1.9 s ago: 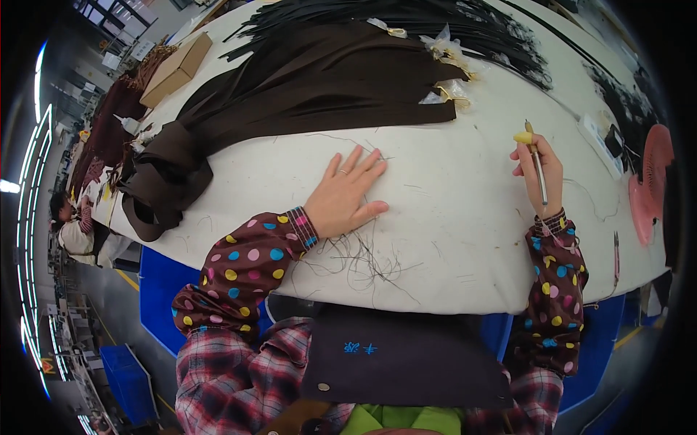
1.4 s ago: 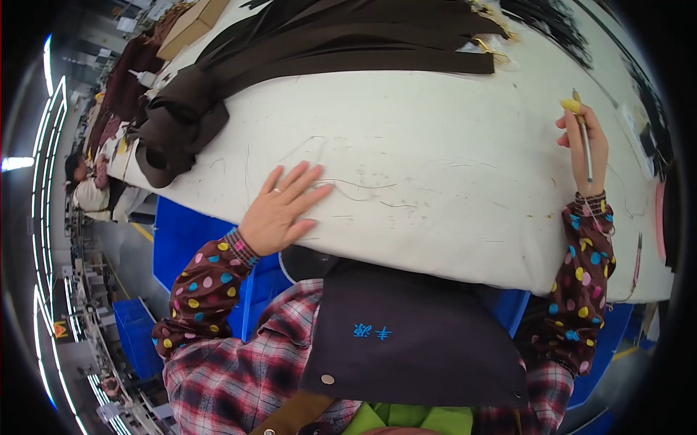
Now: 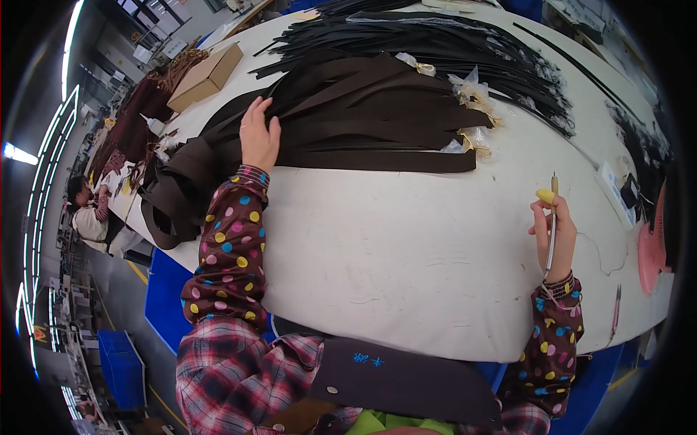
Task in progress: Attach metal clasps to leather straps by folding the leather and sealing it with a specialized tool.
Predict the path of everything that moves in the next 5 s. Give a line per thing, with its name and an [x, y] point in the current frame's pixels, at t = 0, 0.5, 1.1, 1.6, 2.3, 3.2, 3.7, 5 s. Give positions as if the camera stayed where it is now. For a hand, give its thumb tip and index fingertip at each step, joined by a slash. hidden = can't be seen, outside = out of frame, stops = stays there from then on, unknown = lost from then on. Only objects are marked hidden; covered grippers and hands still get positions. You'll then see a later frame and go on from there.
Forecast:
corded heat-sealing pen: [552, 223] [562, 228] [559, 226] [567, 228] [555, 231] [548, 228] [548, 229] [559, 224]
brown strap with gold clasp: [365, 161] [365, 161] [365, 161] [353, 177] [353, 183] [353, 171] [382, 238] [382, 238]
brown strap with gold clasp: [365, 146] [365, 146] [339, 142] [350, 159] [337, 169] [363, 160] [368, 201] [368, 201]
knotted bundle of brown straps: [321, 114] [307, 127] [306, 125] [316, 121] [316, 121] [316, 121] [324, 115] [352, 130]
left hand: [274, 118]/[268, 99] [220, 148]/[218, 136] [236, 162]/[236, 140] [270, 187]/[272, 158] [401, 191]/[401, 166] [435, 198]/[429, 163] [340, 57]/[324, 55] [421, 151]/[411, 106]
right hand: [536, 207]/[540, 194] [550, 209]/[551, 200] [547, 211]/[547, 202] [555, 214]/[555, 202] [540, 211]/[543, 200] [533, 212]/[539, 204] [533, 209]/[537, 199] [547, 204]/[552, 193]

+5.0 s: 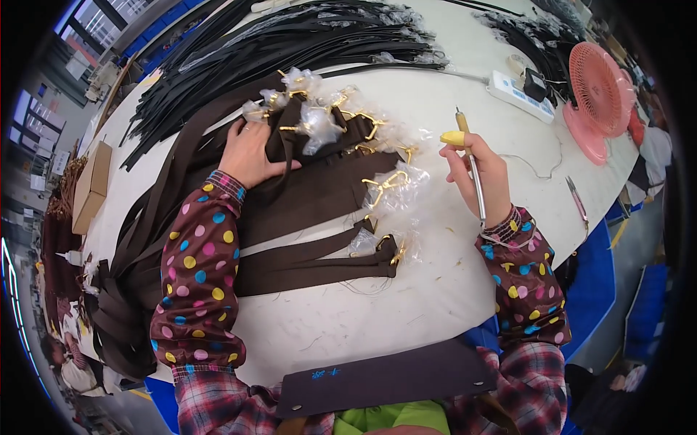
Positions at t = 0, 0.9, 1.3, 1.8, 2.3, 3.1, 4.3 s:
corded heat-sealing pen: [473, 167] [402, 123] [374, 130] [399, 208] [408, 223] [419, 216] [434, 202]
brown strap with gold clasp: [300, 277] [300, 277] [300, 277] [250, 267] [251, 273] [260, 280] [278, 252]
brown strap with gold clasp: [289, 256] [289, 256] [289, 256] [289, 256] [289, 256] [289, 256] [242, 239]
knotted bundle of brown straps: [229, 179] [231, 185] [210, 199] [213, 208] stops
left hand: [298, 167]/[271, 127] [331, 197]/[310, 174] [289, 205]/[271, 187] [352, 243]/[340, 199] [353, 264]/[343, 241] [365, 267]/[367, 228] [317, 205]/[340, 190]
right hand: [450, 155]/[450, 140] [369, 128]/[382, 103] [344, 138]/[358, 109] [376, 222]/[376, 195] [390, 230]/[391, 212] [404, 215]/[404, 210] [411, 200]/[415, 190]

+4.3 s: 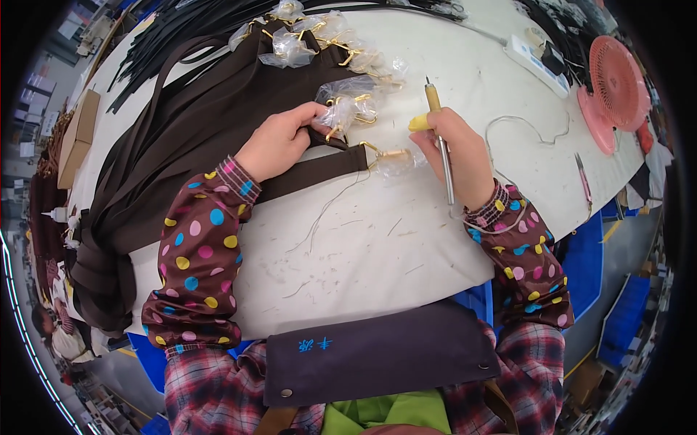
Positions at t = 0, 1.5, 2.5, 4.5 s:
corded heat-sealing pen: [442, 144] [443, 173] [465, 189] [410, 155]
brown strap with gold clasp: [264, 189] [241, 204] [239, 206] [235, 205]
brown strap with gold clasp: [223, 174] [241, 183] stops
left hand: [310, 138]/[336, 123] [352, 196]/[349, 162] [359, 192]/[354, 180] [343, 177]/[334, 172]
right hand: [416, 138]/[422, 127] [399, 172]/[389, 149] [415, 205]/[409, 192] [364, 173]/[389, 163]

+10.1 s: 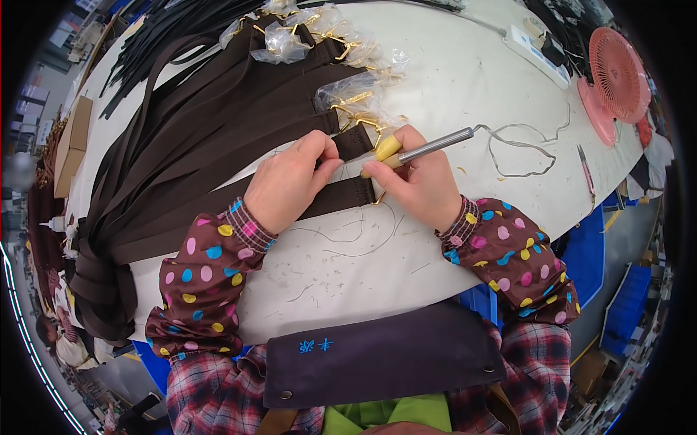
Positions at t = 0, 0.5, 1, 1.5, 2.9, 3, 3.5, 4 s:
corded heat-sealing pen: [417, 152] [458, 173] [431, 175] [424, 170] [426, 170] [426, 170] [423, 170] [426, 165]
brown strap with gold clasp: [223, 209] [233, 227] [229, 216] stops
left hand: [339, 170]/[326, 161] [334, 197]/[330, 190] [354, 198]/[343, 178] [350, 189]/[338, 185] [355, 192]/[356, 183] [354, 192]/[355, 183] unknown
right hand: [366, 168]/[386, 156] [393, 180]/[414, 166] [379, 188]/[397, 175] [373, 185]/[389, 172] [376, 183]/[393, 172] [375, 184]/[391, 172] [373, 185]/[391, 171] [374, 175]/[393, 162]

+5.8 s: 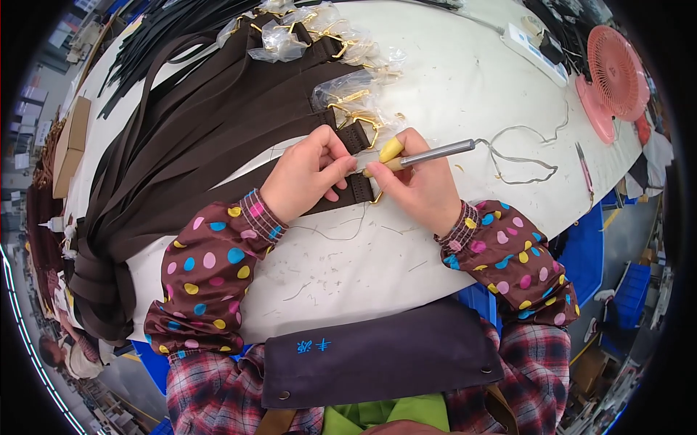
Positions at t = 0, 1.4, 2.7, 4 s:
corded heat-sealing pen: [418, 158] [444, 147] [428, 160] [426, 159]
brown strap with gold clasp: [229, 202] [289, 234] stops
brown strap with gold clasp: [237, 186] [229, 203] [235, 203] [216, 204]
left hand: [351, 162]/[341, 161] [351, 197]/[354, 159] [358, 173]/[346, 169] [351, 190]/[353, 179]
right hand: [369, 167]/[388, 154] [393, 154]/[409, 144] [381, 176]/[399, 164] [377, 174]/[395, 165]

